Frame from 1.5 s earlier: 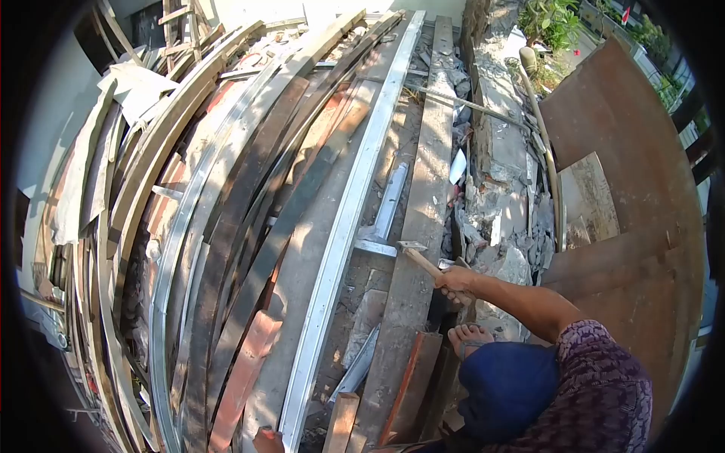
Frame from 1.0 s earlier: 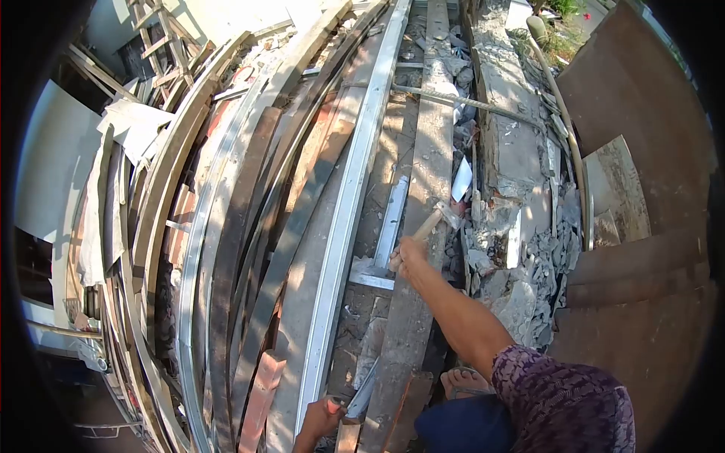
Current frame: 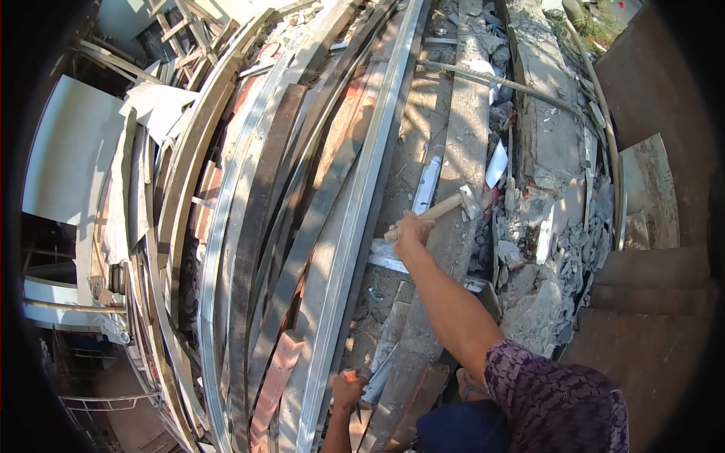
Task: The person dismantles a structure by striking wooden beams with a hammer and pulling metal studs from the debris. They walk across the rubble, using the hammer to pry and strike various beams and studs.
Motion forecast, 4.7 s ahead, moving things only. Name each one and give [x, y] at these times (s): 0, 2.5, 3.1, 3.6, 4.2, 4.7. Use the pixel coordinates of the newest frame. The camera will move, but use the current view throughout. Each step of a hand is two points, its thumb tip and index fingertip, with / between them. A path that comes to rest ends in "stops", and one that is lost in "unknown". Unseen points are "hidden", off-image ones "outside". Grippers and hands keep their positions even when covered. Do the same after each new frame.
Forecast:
wooden-handled hammer: [441, 210] [385, 340] [439, 338] [430, 331] stops
orange-handled chisel: [352, 381] hidden [384, 384] [402, 379] [379, 403] [374, 413]
long silver metal stud: [338, 272] [338, 272] [338, 272] [338, 272] [340, 314] [346, 331]
left hand: [366, 376]/[360, 371] outside/[300, 449] [386, 366]/[387, 371] [396, 373]/[394, 381] [366, 396]/[363, 399] [335, 429]/[344, 420]
right hand: [408, 212]/[414, 215] [418, 355]/[418, 344] [455, 346]/[452, 334] [424, 323]/[414, 316] [321, 319]/[303, 312] [326, 344]/[303, 342]

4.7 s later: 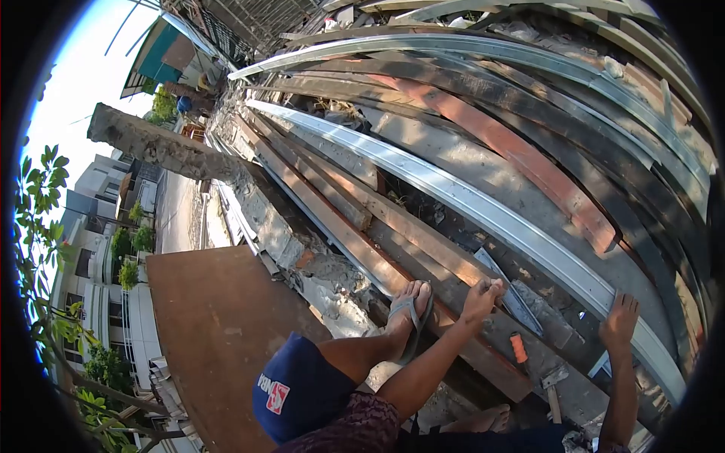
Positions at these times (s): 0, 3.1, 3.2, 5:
long silver metal stud: [561, 264] [183, 291] [187, 304] hidden

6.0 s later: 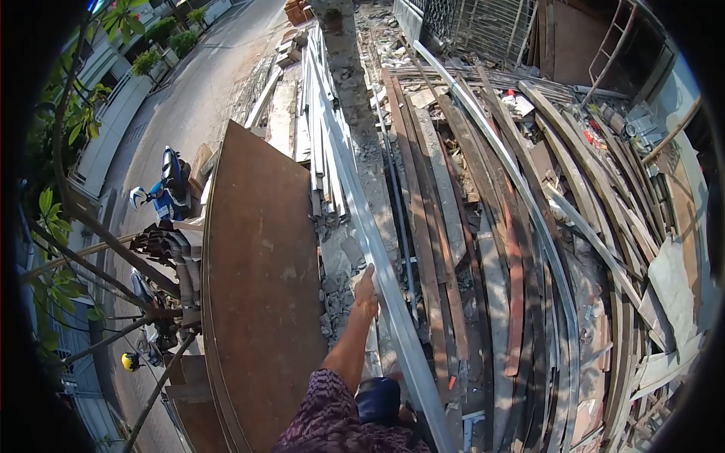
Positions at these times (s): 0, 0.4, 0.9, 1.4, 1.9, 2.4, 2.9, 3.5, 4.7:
long silver metal stud: hidden [376, 241] [371, 249] [379, 254] [366, 237] [366, 214] [352, 203] [338, 193] [322, 155]

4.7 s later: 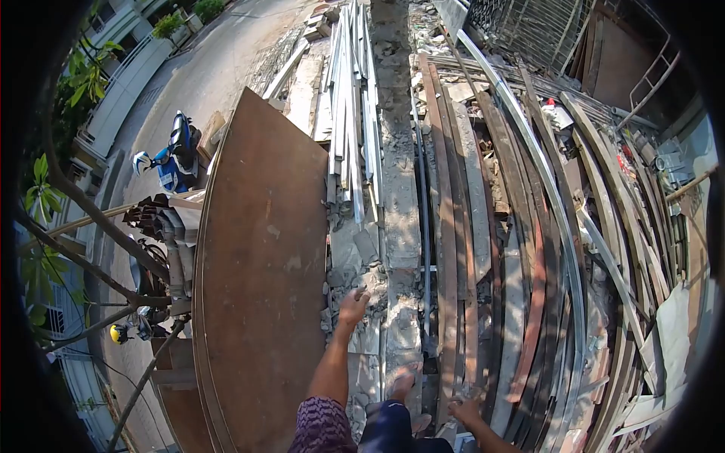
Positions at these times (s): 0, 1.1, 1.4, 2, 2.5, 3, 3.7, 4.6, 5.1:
left hand: [367, 295]/[362, 290] [359, 440]/[358, 439] [348, 440]/[347, 439] [360, 449]/[361, 450] [359, 448]/[360, 451] [358, 444]/[358, 445] [362, 442]/[362, 440] [365, 450]/[366, 449] [360, 436]/[364, 438]
right hand: [447, 403]/[451, 398] outside/[466, 449] outside outside outside outside outside outside outside

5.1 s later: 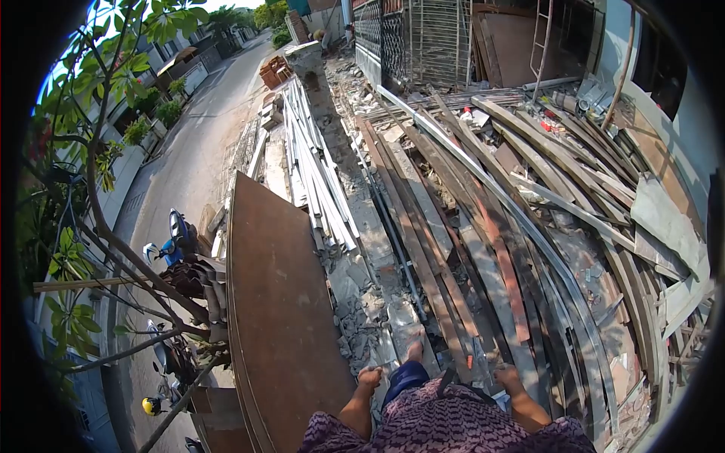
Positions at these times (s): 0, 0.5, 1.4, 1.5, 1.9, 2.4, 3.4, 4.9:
left hand: [374, 362]/[379, 365] [382, 367]/[382, 368] [381, 366]/[382, 368] [381, 364]/[382, 366] [388, 361]/[389, 365] [389, 369]/[391, 372] stops
right hand: [495, 370]/[497, 368] [494, 373]/[496, 373] [489, 379]/[491, 381] [490, 380]/[491, 382] [496, 383]/[499, 382] stops

